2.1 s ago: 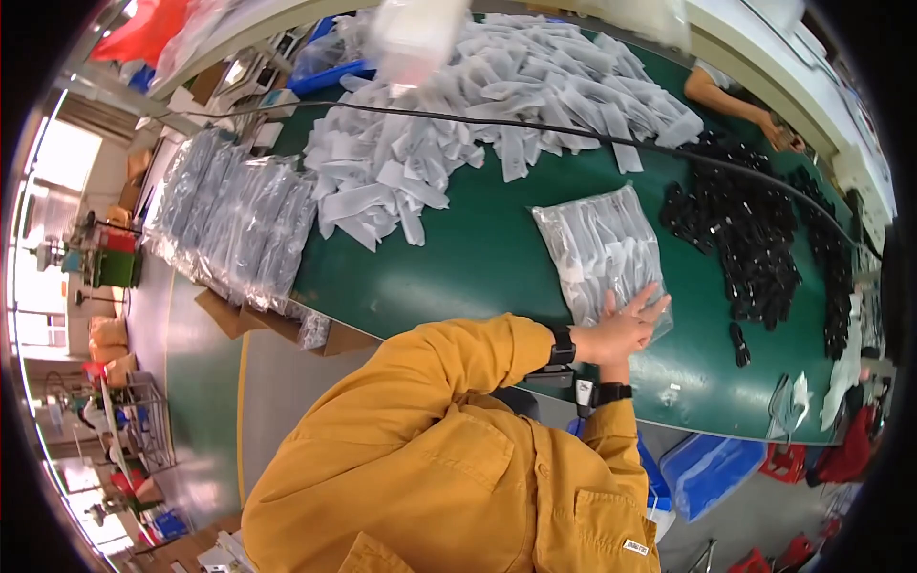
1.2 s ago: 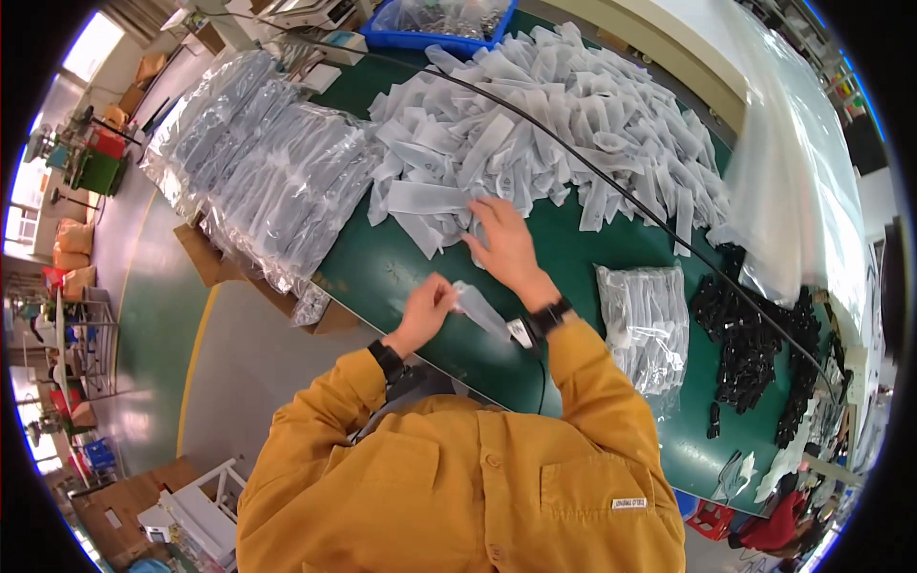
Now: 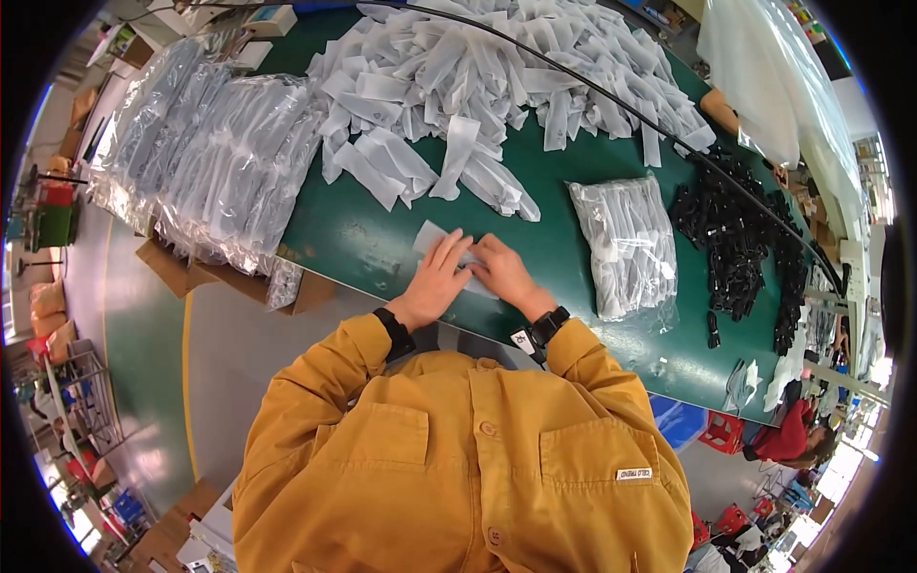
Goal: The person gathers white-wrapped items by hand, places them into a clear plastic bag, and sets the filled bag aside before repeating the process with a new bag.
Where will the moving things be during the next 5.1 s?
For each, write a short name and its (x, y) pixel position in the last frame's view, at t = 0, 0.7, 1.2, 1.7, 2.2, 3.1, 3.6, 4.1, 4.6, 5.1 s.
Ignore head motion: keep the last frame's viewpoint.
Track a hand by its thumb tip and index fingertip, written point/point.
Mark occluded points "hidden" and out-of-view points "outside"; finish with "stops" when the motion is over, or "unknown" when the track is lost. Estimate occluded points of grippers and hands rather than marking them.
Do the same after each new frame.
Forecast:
clear plastic bag packed with white-wrapped items: (626, 249) (626, 249) (626, 249) (626, 249) (626, 249) (626, 249) (628, 246) (620, 239) (617, 236) (613, 236)
bunch of white-wrapped items: (456, 258) (460, 279) (465, 273) (473, 270) (477, 266) (491, 276) (637, 363) (621, 294) (613, 266) hidden
left hand: (461, 281)/(468, 266) (455, 299)/(473, 277) (456, 296)/(477, 277) (461, 294)/(481, 266) (465, 293)/(482, 247) (476, 293)/(499, 256) (625, 324)/(631, 313) (623, 296)/(622, 293) (623, 326)/(624, 324) (615, 302)/(625, 294)
right hand: (475, 265)/(471, 246) (514, 218)/(526, 209) (502, 235)/(509, 222) (496, 246)/(503, 236) (493, 241)/(498, 225) (488, 304)/(506, 262) (638, 395)/(635, 372) (622, 315)/(610, 293) (588, 285)/(614, 264) (577, 289)/(610, 262)

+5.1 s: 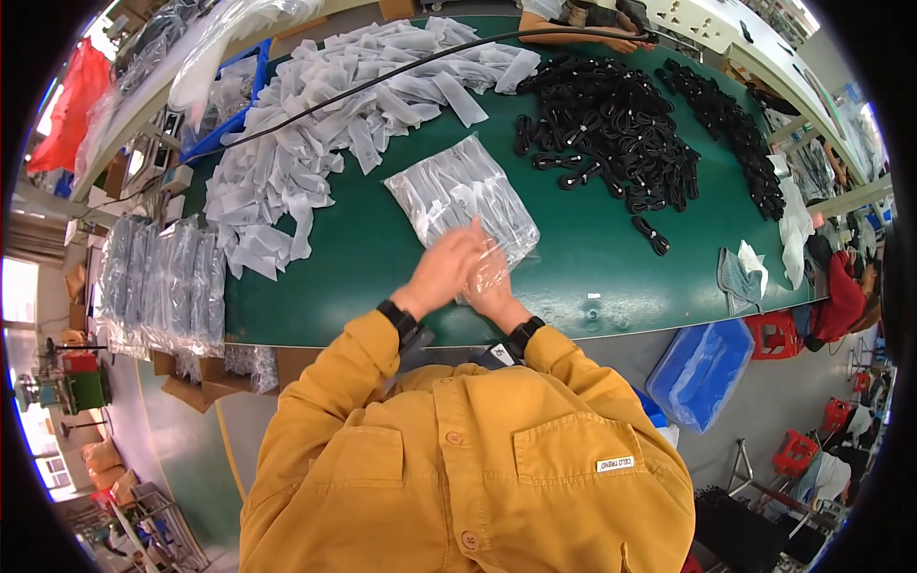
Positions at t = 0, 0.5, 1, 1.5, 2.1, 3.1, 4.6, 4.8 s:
clear plastic bag packed with white-wrapped items: (463, 206) (463, 216) (462, 209) (458, 211) (469, 208) (233, 418) (257, 366) (257, 366)
left hand: (473, 263)/(480, 250) (477, 230)/(488, 200) (480, 292)/(482, 286) (466, 297)/(460, 293) (450, 284)/(434, 276) (214, 454)/(216, 448) (303, 392)/(304, 393) (301, 400)/(300, 387)
right hand: (452, 272)/(466, 230) (493, 278)/(498, 251) (501, 255)/(507, 255) (456, 281)/(463, 281) (546, 238)/(549, 224) (231, 380)/(229, 393) (208, 383)/(212, 381) (145, 273)/(146, 267)

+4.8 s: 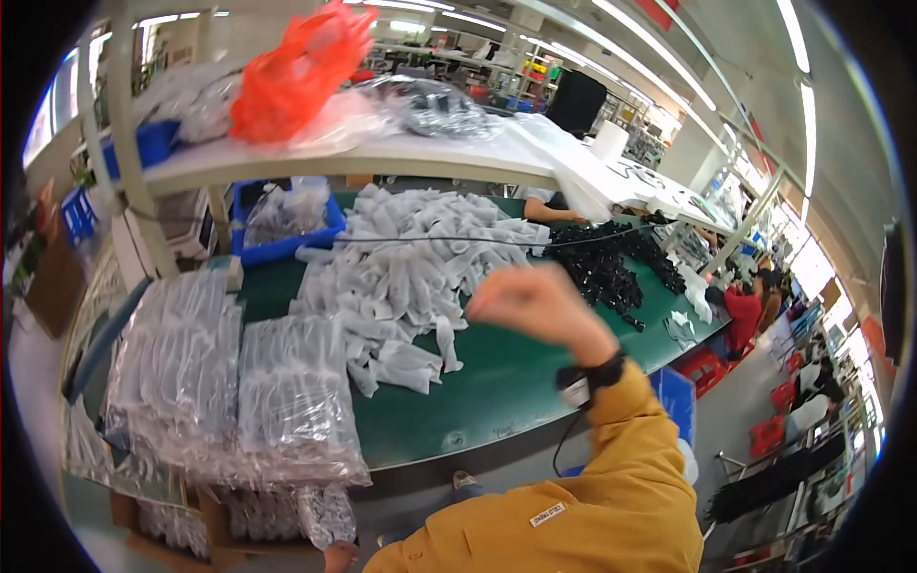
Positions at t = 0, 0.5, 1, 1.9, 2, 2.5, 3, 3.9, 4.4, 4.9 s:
clear plastic bag: hidden (566, 170) (566, 151) (508, 345) (501, 357) (490, 348) (543, 341) (570, 327) stops
bunch of white-wrapped items: (405, 367) (405, 367) (405, 367) (405, 367) (405, 367) (405, 367) (405, 367) (394, 367) (445, 380) (448, 377)
left hand: (362, 554)/(357, 541) (431, 457)/(428, 462) (504, 400)/(500, 402) (472, 375)/(454, 350) (463, 382)/(446, 357) (501, 354)/(497, 352) (501, 340)/(502, 343) (406, 370)/(385, 359) (453, 404)/(459, 378) (496, 402)/(490, 378)
right hand: (491, 315)/(484, 311) (591, 180)/(582, 167) (601, 127)/(595, 131) (555, 304)/(539, 320) (540, 319)/(530, 332) (498, 353)/(513, 354) (563, 335)/(566, 336) (576, 316)/(571, 314) (464, 353)/(445, 348) (500, 360)/(496, 358)

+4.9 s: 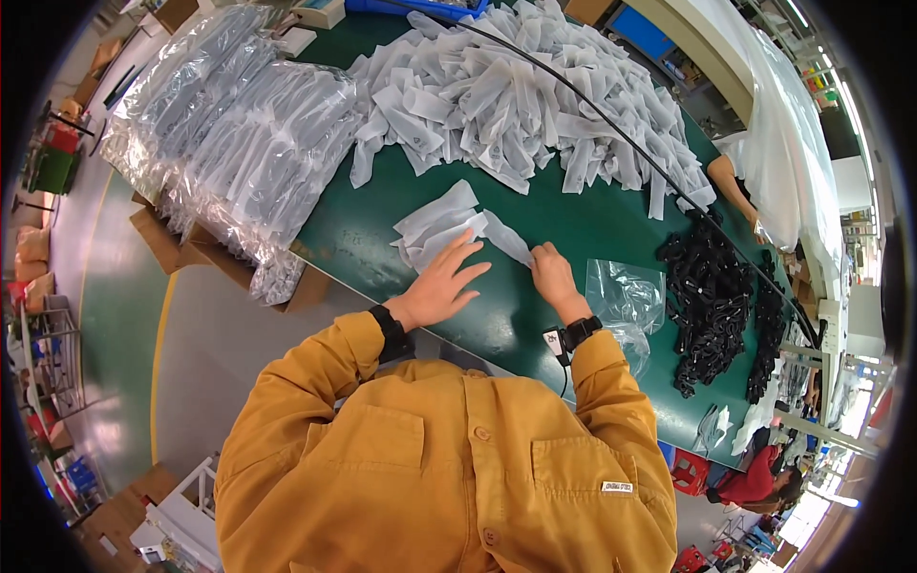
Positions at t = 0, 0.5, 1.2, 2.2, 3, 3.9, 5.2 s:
bunch of white-wrapped items: (441, 226) (439, 229) (441, 263) (452, 281) (462, 296) (463, 277) (580, 360)
left hand: (471, 296)/(486, 267) (474, 301)/(475, 282) (439, 301)/(440, 291) (443, 308)/(444, 278) (450, 321)/(456, 288) (444, 306)/(453, 263) (545, 298)/(549, 287)
right hand: (533, 261)/(531, 255) (508, 264)/(504, 263) (473, 271)/(477, 259) (463, 216)/(452, 200) (471, 221)/(484, 217) (487, 269)/(486, 259) (554, 380)/(590, 353)

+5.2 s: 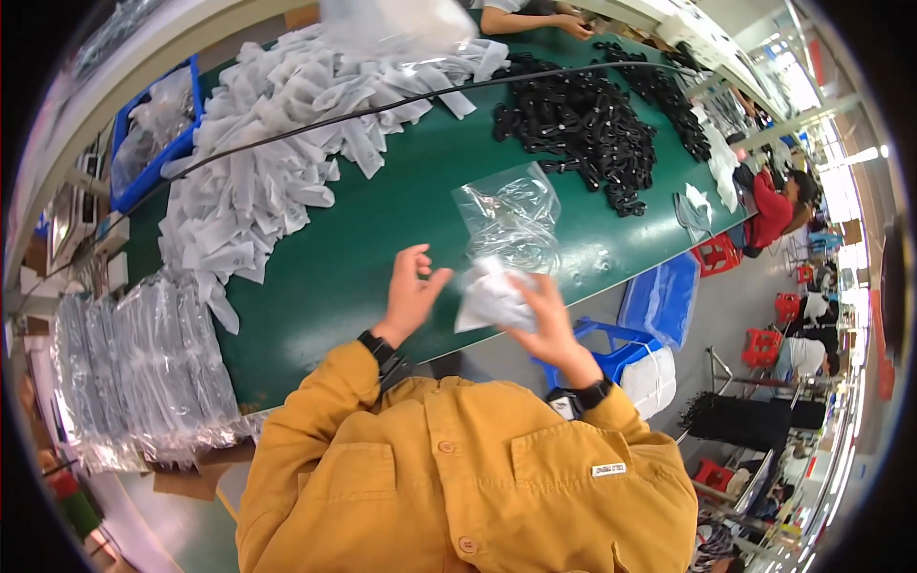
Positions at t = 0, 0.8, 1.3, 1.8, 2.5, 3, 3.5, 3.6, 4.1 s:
clear plastic bag: (510, 222) (499, 218) (502, 221) (516, 232) (535, 225) stops
bunch of white-wrapped items: (494, 298) (500, 211) (514, 203) (525, 215) stops
large heap of white-wrapped items: (287, 143) (287, 143) (287, 143) (287, 143) (287, 143) (287, 143) (419, 151) (424, 156) (413, 160)
left hand: (436, 268)/(432, 256) (515, 263)/(525, 252) (513, 281)/(525, 265) (473, 267)/(470, 243) (388, 337)/(353, 309) (389, 351)/(362, 345) (381, 365)/(359, 358) (380, 366)/(358, 358) (387, 354)/(361, 346)
right hand: (502, 324)/(507, 278) (488, 227)/(508, 208) (490, 221)/(526, 198) (523, 275)/(530, 249) (472, 57)/(471, 56) outside outside (465, 5)/outside (474, 89)/(455, 74)

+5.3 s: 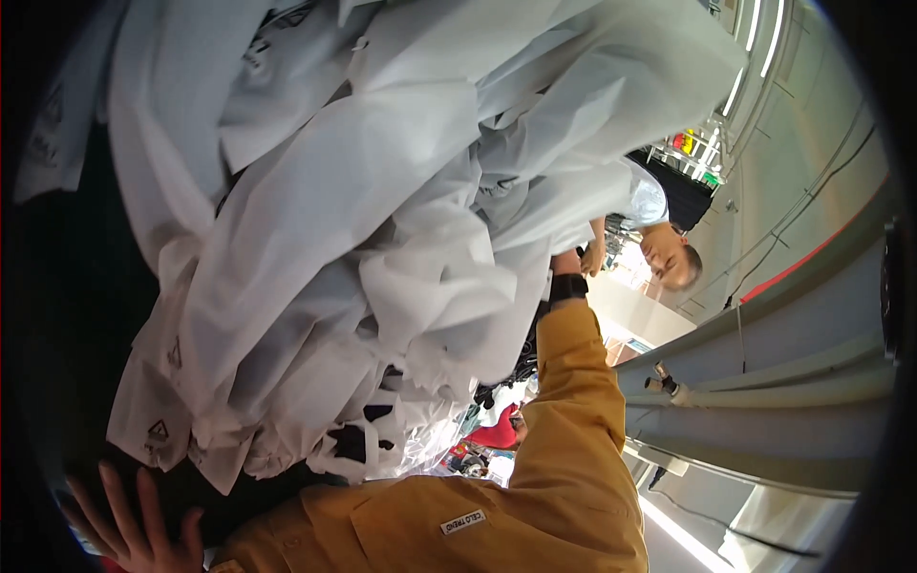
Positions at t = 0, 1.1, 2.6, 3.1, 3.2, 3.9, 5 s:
clear plastic bag: (427, 430) (427, 430) hidden hidden hidden hidden (405, 384)
bunch of white-wrapped items: (438, 404) (438, 404) hidden hidden hidden hidden (418, 366)
large heap of white-wrapped items: (365, 222) (372, 78) (333, 1) (315, 9) (296, 12) (284, 49) (284, 49)
left hand: (191, 512)/(141, 465) (248, 516)/(220, 490) unknown
right hand: (543, 181)/(562, 165) (528, 222)/(543, 198) unknown

